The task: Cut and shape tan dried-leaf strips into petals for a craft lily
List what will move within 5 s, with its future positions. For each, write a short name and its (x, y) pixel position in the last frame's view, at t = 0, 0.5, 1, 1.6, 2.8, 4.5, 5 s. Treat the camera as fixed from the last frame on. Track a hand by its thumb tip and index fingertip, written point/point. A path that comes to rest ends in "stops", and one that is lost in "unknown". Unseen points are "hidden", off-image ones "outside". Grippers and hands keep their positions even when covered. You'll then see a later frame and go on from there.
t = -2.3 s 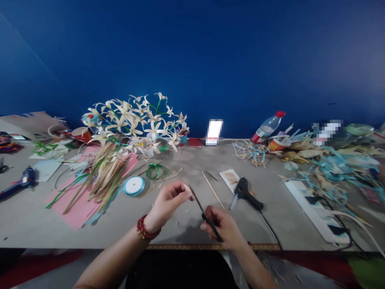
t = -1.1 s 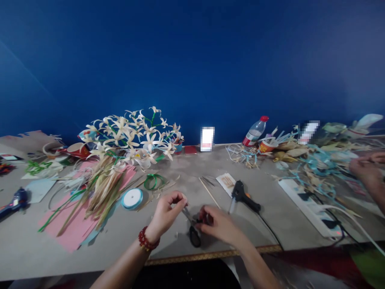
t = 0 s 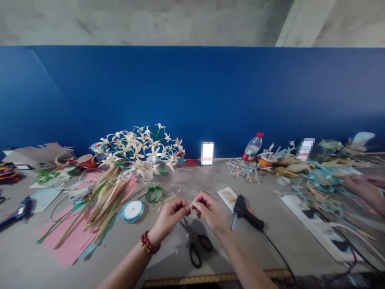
short pale dried-leaf petal: (192, 208) (190, 205) (189, 208) (193, 213) (198, 235) (180, 228) (183, 224)
thin wooden stick: (211, 208) (217, 216) (213, 201) (241, 198) (199, 198) (194, 195) (202, 190)
left hand: (191, 206)/(189, 212) (188, 209)/(188, 215) (187, 212)/(186, 219) (190, 217)/(189, 223) (192, 237)/(191, 245) (175, 228)/(174, 238) (179, 229)/(176, 239)
right hand: (194, 201)/(195, 206) (217, 213)/(218, 213) (219, 206)/(217, 205) (241, 196)/(241, 191) (218, 183)/(219, 178) unknown

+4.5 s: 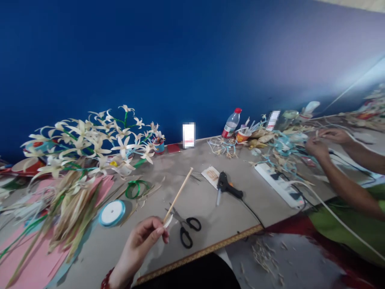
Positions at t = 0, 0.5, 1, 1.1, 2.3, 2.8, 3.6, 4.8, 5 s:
short pale dried-leaf petal: (168, 222) (170, 218) (180, 220) (181, 220) (179, 213) (184, 226) (183, 216) (177, 207) (180, 204)
thin wooden stick: (178, 195) (180, 188) (188, 188) (187, 187) (196, 205) (189, 222) (182, 220) (185, 210) (180, 213)
left hand: (162, 225)/(162, 233) (166, 225)/(165, 236) (176, 227)/(175, 236) (175, 224)/(177, 232) (172, 216)/(173, 225) (176, 226)/(177, 232) (176, 224)/(178, 228) (171, 212)/(172, 217) (174, 210)/(173, 217)

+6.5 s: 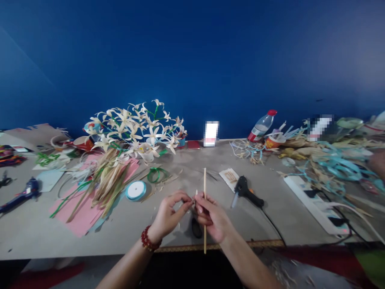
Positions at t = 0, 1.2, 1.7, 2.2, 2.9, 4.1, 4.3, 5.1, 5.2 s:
short pale dried-leaf petal: (196, 197) (190, 200) (190, 203) (192, 202) (191, 204) (193, 203) (192, 205) (196, 199) (194, 200)
thin wooden stick: (205, 210) (217, 204) (213, 213) (210, 196) stops
left hand: (192, 203)/(192, 206) (188, 203)/(185, 207) (186, 205)/(184, 211) (189, 205)/(186, 210) (188, 205)/(186, 209) (188, 203)/(190, 202) (187, 201)/(190, 204) (184, 199)/(187, 200) (189, 200)/(190, 200)
right hand: (198, 195)/(199, 202) (214, 193)/(218, 215) (211, 194)/(217, 219) (201, 198)/(198, 190) (197, 205)/(192, 203) (198, 204)/(199, 209) (198, 204)/(200, 210) (202, 200)/(201, 204) (201, 200)/(200, 204)

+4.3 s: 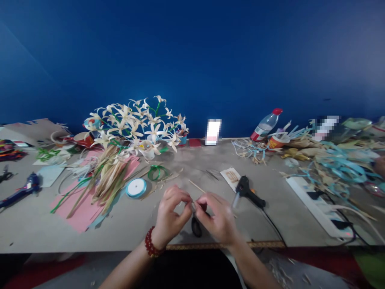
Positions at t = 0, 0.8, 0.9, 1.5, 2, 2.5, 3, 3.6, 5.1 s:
right hand: (199, 204)/(200, 210) (203, 200)/(202, 204) (202, 200)/(201, 205) (204, 201)/(202, 203) (201, 200)/(199, 203) (198, 203)/(196, 206) (200, 203)/(198, 204) (198, 204)/(196, 204) (197, 210)/(198, 214)

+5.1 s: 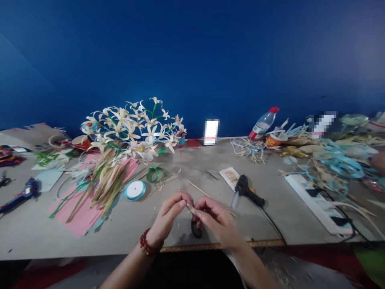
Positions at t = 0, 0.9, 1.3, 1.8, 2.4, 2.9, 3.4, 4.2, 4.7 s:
short pale dried-leaf petal: (191, 208) (194, 214) (194, 211) (194, 213) (196, 219) (196, 218) (198, 216) (194, 207) (188, 207)
left hand: (186, 202)/(191, 207) (192, 208)/(191, 212) (195, 212)/(192, 213) (195, 214)/(193, 215) (195, 217)/(192, 219) (194, 213)/(194, 217) (197, 210)/(193, 216) (187, 203)/(186, 209) (182, 203)/(182, 209)
right hand: (196, 211)/(197, 215) (195, 213)/(200, 217) (196, 212)/(200, 218) (197, 210)/(202, 217) (195, 217)/(203, 220) (196, 216)/(204, 218) (199, 212)/(202, 214) (198, 209)/(198, 213) (206, 207)/(208, 211)

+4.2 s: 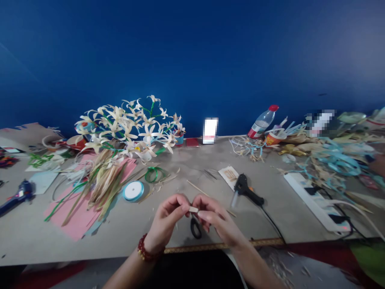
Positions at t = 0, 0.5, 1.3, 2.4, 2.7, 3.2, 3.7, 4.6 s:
short pale dried-leaf petal: (194, 210) (187, 210) (177, 173) stops
narrow tan dried-leaf strip: hidden hidden hidden hidden hidden (172, 212) (185, 203) (182, 208)
left hand: (187, 205)/(185, 211) (182, 205)/(181, 212) (173, 180)/(175, 181) (170, 179)/(171, 180) (169, 187)/(171, 187) (162, 210)/(168, 210) (170, 203)/(171, 200) (180, 206)/(180, 216)
right hand: (198, 211)/(197, 215) (206, 209)/(207, 213) (200, 209)/(202, 215) (210, 209)/(208, 213) (210, 209)/(208, 213) (195, 219)/(194, 218) (190, 214)/(187, 219) (189, 216)/(190, 224)

